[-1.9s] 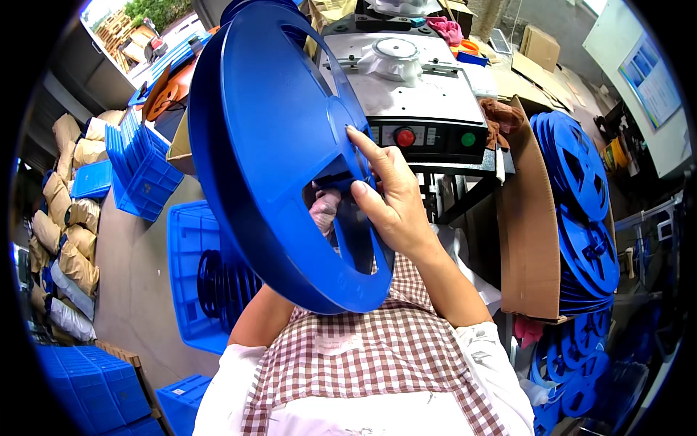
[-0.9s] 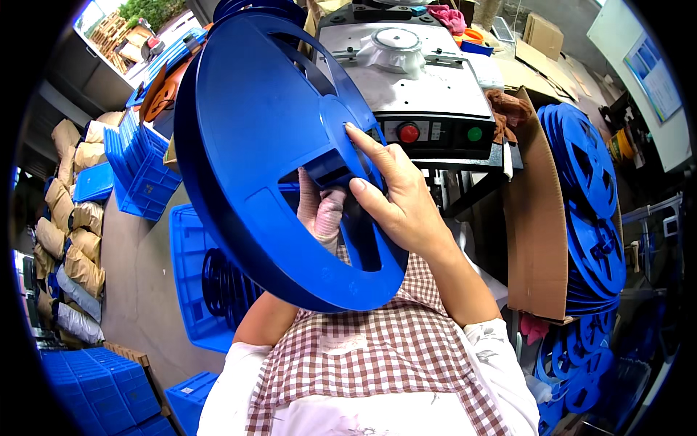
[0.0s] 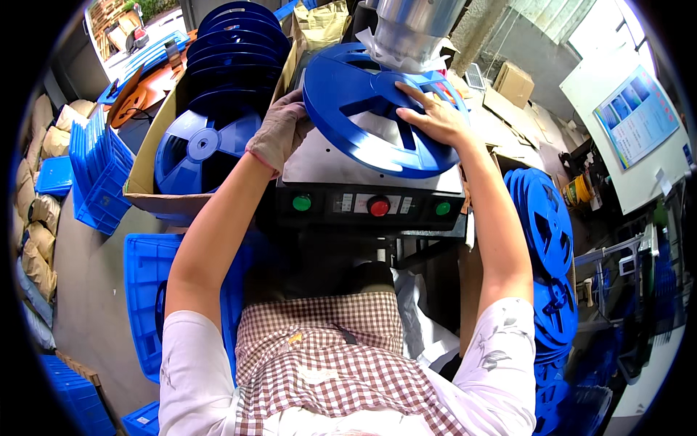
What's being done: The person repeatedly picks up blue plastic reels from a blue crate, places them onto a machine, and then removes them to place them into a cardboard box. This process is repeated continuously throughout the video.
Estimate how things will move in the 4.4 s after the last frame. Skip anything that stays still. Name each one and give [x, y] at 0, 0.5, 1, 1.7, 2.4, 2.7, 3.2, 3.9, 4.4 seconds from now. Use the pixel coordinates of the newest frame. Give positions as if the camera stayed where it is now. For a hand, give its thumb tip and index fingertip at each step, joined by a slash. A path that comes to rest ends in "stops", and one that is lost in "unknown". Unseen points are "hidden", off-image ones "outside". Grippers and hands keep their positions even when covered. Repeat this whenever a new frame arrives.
blue plastic reel: [383, 109] [378, 105] [377, 107] [377, 107] [357, 114] [370, 88] [403, 85] [206, 350] hidden
left hand: [311, 103]/[317, 91] [302, 125]/[310, 111] [295, 207]/[272, 170] [294, 274]/[295, 255] [272, 332]/[271, 319] [229, 349]/[218, 342] [234, 348]/[220, 335] [191, 350]/[178, 345] [178, 322]/[174, 306]
right hand: [397, 114]/[399, 85] [387, 106]/[393, 83] [441, 208]/[458, 190] outside [386, 130]/[380, 100] [410, 108]/[401, 95] [546, 156]/[531, 135] [208, 334]/[211, 334] [229, 325]/[226, 321]

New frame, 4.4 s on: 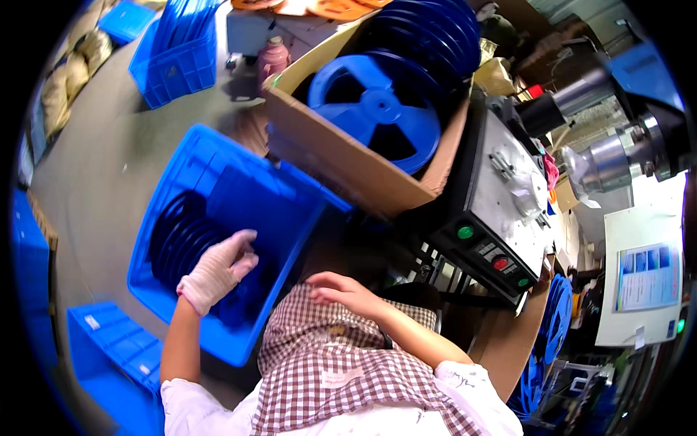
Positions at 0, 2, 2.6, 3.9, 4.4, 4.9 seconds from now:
blue plastic reel half: [378, 107] [378, 107] [351, 124] [286, 275] [314, 270] [269, 231]
blue plastic reel half: [558, 311] [553, 316] [551, 324] [529, 302] [535, 324] [550, 333]
left hand: [255, 265]/[256, 245] [361, 52]/[379, 33] [331, 184]/[342, 163] [271, 231]/[266, 232] [318, 303]/[308, 262] [285, 275]/[287, 250]
right hand: [317, 294]/[307, 285] [550, 327]/[561, 335] [548, 349]/[560, 338] [535, 305]/[539, 302] [533, 319]/[543, 331] [546, 333]/[553, 337]

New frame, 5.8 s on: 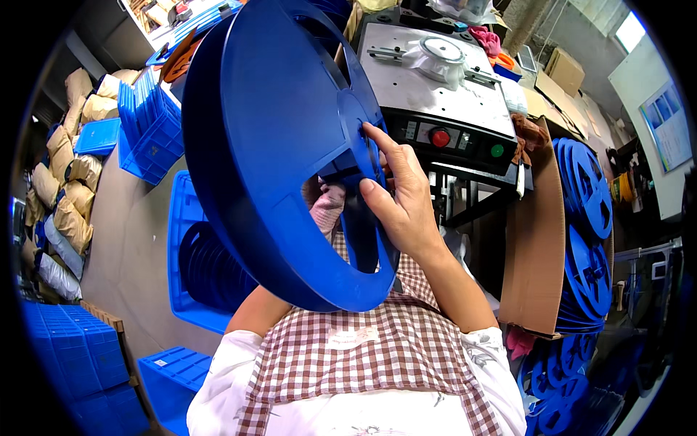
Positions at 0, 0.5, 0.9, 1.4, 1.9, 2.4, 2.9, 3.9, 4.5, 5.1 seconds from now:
blue plastic reel half: [218, 163] [230, 156] [231, 157] [229, 155] [236, 154] [241, 156] [436, 86] [441, 62] stops
blue plastic reel half: [310, 155] [324, 153] [321, 150] [321, 150] [323, 149] [328, 145] [447, 75] [444, 50] stops
left hand: [336, 186]/[318, 157] [333, 188]/[310, 156] [342, 182]/[318, 151] [327, 182]/[312, 153] [335, 185]/[315, 154] [353, 180]/[342, 147] [384, 51]/[393, 48] [359, 129]/[344, 93] [343, 135]/[334, 109] [316, 171]/[318, 149]
right hand: [360, 187]/[369, 128] [366, 183]/[375, 129] [369, 183]/[375, 130] [368, 184]/[374, 130] [368, 181]/[374, 129] [375, 182]/[389, 125] [468, 86]/[468, 57] [511, 135]/[527, 118] [502, 168]/[515, 154] [584, 195]/[601, 204]

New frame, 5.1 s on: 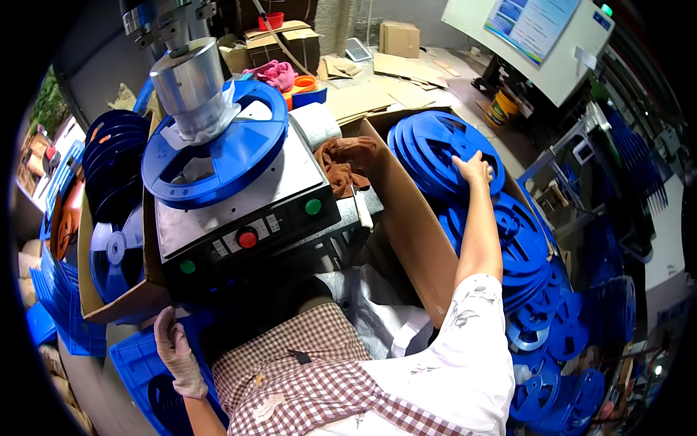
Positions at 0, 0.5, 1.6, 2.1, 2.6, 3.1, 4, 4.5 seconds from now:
blue plastic reel half: [218, 153] [218, 153] [184, 168] [132, 407] [207, 407] hidden hidden hidden
blue plastic reel half: [215, 140] [215, 140] [178, 148] [109, 393] [193, 408] hidden hidden hidden
blue plastic reel half: [457, 150] [402, 163] [430, 284] [342, 267] [240, 302] [289, 257] [348, 262] [261, 364]
blue plastic reel half: [117, 249] [117, 249] [117, 249] [117, 249] [117, 249] [117, 249] [97, 275] [253, 329]
left hand: [179, 326]/[168, 309] [274, 276]/[267, 228] [160, 188]/[157, 168] [120, 419]/[116, 409] [191, 414]/[192, 412] [133, 351]/[128, 340] [92, 289]/[73, 246] [226, 353]/[230, 336]
right hand: [456, 159]/[481, 153] [439, 190]/[442, 150] [426, 308]/[395, 292] [383, 296]/[317, 257] [280, 348]/[227, 300] [325, 292]/[278, 269] [377, 306]/[320, 277] [216, 310]/[171, 298]

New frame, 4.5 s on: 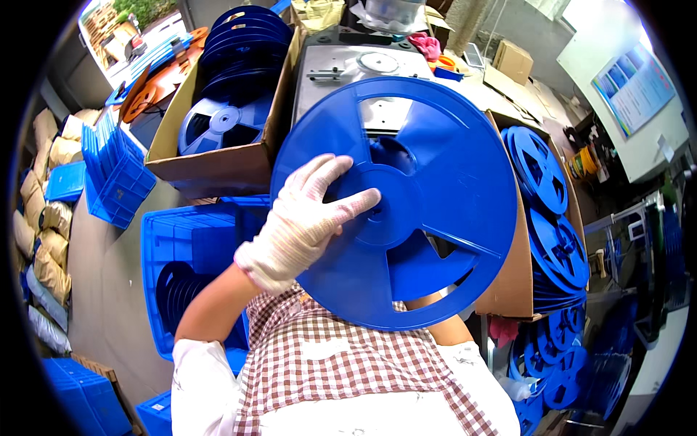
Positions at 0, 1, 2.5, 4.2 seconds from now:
blue plastic reel half: [405, 223] [204, 193] [376, 76] [381, 76]
blue plastic reel half: [392, 204] [278, 172] [377, 63] [381, 64]
left hand: [344, 221]/[376, 196] [314, 198]/[295, 160] [318, 65]/[326, 57] [271, 175]/[263, 151]
right hand: [394, 161]/[333, 144] [332, 198]/[340, 140] [382, 65]/[387, 48] [511, 157]/[521, 149]

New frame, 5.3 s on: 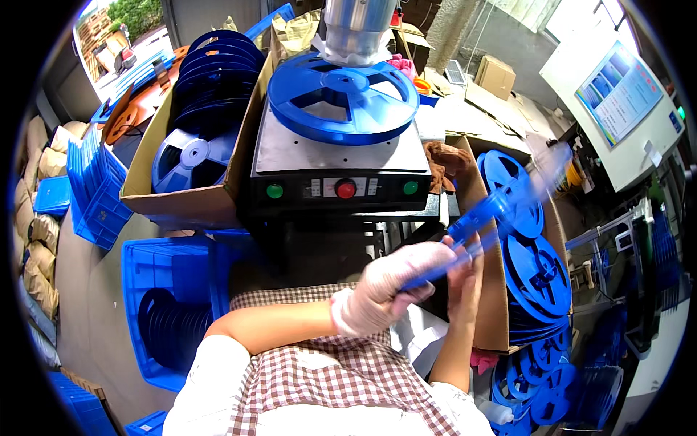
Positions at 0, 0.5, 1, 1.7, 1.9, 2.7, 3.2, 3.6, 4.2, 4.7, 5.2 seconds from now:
blue plastic reel half: [343, 107] [339, 108] [263, 148] [163, 344] [158, 345] [206, 348] [221, 347] [228, 345] [228, 345] hidden hidden
blue plastic reel half: [343, 92] [339, 93] [269, 115] [155, 336] [151, 338] [198, 344] [215, 344] [223, 343] [223, 343] hidden hidden
blue plastic reel half: [490, 218] [502, 254] [516, 283] [420, 171] [416, 166] [414, 172] [428, 174] [430, 171] [424, 171] [453, 200] [488, 247]
left hand: [422, 282]/[447, 258] [336, 143]/[329, 115] [216, 125]/[222, 105] [144, 339]/[145, 334] [137, 340]/[142, 339] [197, 337]/[202, 338] [206, 337]/[201, 343] [217, 339]/[196, 337] [214, 342]/[206, 343] [152, 276]/[147, 262] [197, 177]/[185, 151]
right hand: [470, 271]/[469, 234] [489, 281]/[477, 289] [500, 350]/[470, 283] [353, 276]/[317, 210] [343, 277]/[303, 212] [344, 270]/[304, 221] [346, 261]/[317, 219] [326, 260]/[309, 212] [332, 260]/[306, 221] [385, 262]/[347, 215] [447, 269]/[416, 225]

